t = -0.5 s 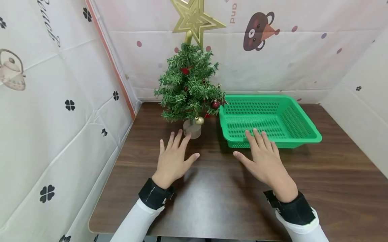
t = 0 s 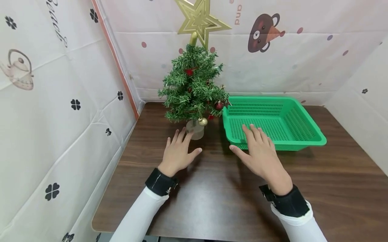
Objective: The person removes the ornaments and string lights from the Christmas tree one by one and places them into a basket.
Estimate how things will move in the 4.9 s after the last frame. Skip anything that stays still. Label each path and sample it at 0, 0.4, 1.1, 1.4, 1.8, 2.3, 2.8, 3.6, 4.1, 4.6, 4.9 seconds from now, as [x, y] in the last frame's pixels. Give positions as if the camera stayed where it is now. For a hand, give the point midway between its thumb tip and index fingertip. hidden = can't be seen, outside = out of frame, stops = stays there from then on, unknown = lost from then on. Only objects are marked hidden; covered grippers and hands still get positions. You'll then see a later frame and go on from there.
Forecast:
gold star tree topper: [199, 20] [199, 20] [199, 20] [199, 21] [202, 16] [234, 10] [253, 41] [259, 84] [257, 97] [247, 115] [246, 121]
left hand: [198, 140] [196, 129] [196, 128] [196, 128] [195, 129] [195, 128] stops
right hand: [239, 134] [239, 92] [232, 38] [220, 25] [223, 18] [256, 11] [277, 37] [277, 82] [271, 93] [255, 114] [253, 120]

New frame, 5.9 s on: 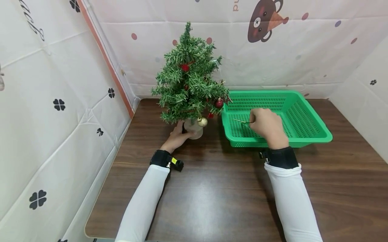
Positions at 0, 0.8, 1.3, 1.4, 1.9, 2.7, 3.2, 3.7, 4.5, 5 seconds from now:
gold star tree topper: [246, 123] [242, 131] stops
dark red ball ornament: [219, 103] [219, 103] [219, 103] [219, 103] [219, 103] [219, 103] [220, 102] [221, 101] [233, 92] [246, 93]
right hand: [257, 123] [251, 133] [245, 134] [245, 132] [244, 115] [226, 99] [220, 101] [221, 99] [236, 90] [247, 93]

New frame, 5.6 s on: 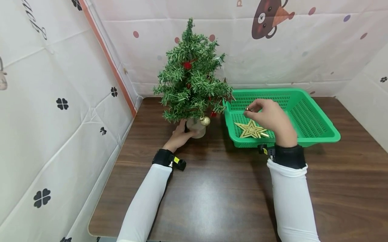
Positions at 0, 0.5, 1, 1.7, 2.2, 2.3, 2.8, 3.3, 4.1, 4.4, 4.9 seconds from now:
dark red ball ornament: [249, 111] [248, 130] [245, 134] hidden hidden hidden hidden hidden hidden hidden hidden
right hand: [248, 112] [248, 131] [248, 134] [243, 137] [242, 136] [242, 134] [233, 116] [210, 121] [203, 125] [204, 124] [207, 120]

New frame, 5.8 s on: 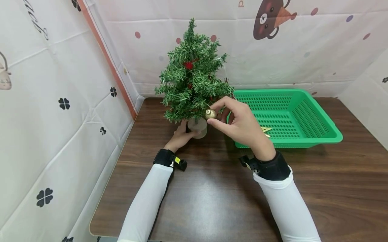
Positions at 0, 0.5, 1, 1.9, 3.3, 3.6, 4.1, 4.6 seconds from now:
gold ball ornament: [210, 114] [212, 112] [215, 109] [250, 96] [250, 117] [247, 125] [246, 133] [244, 133]
right hand: [211, 117] [213, 114] [216, 111] [252, 96] [251, 119] [248, 126] [248, 135] [246, 135]

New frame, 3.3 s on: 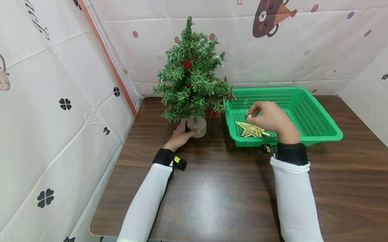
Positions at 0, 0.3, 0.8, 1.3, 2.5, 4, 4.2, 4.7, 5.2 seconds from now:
gold ball ornament: [249, 116] [247, 124] [246, 132] [243, 132] [241, 127] stops
reddish star ornament with white ribbon: hidden hidden hidden hidden [231, 96] [230, 105] [230, 103] [230, 106] [229, 107]
right hand: [251, 118] [247, 125] [248, 134] [245, 134] [235, 104] [233, 87] [232, 83] [232, 85] [227, 90]

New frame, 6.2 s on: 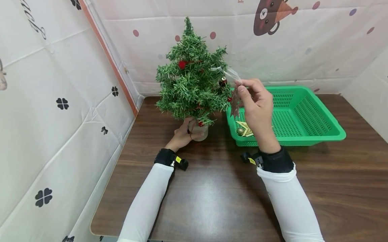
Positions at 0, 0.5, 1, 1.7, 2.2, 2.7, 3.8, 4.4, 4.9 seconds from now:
reddish star ornament with white ribbon: [236, 102] [239, 102] [241, 102] [249, 101] [243, 100] [251, 95] [247, 91] [253, 100] [268, 105]
right hand: [240, 83] [244, 81] [243, 84] [238, 85] [231, 82] [237, 78] [235, 69] [264, 62] [269, 76]

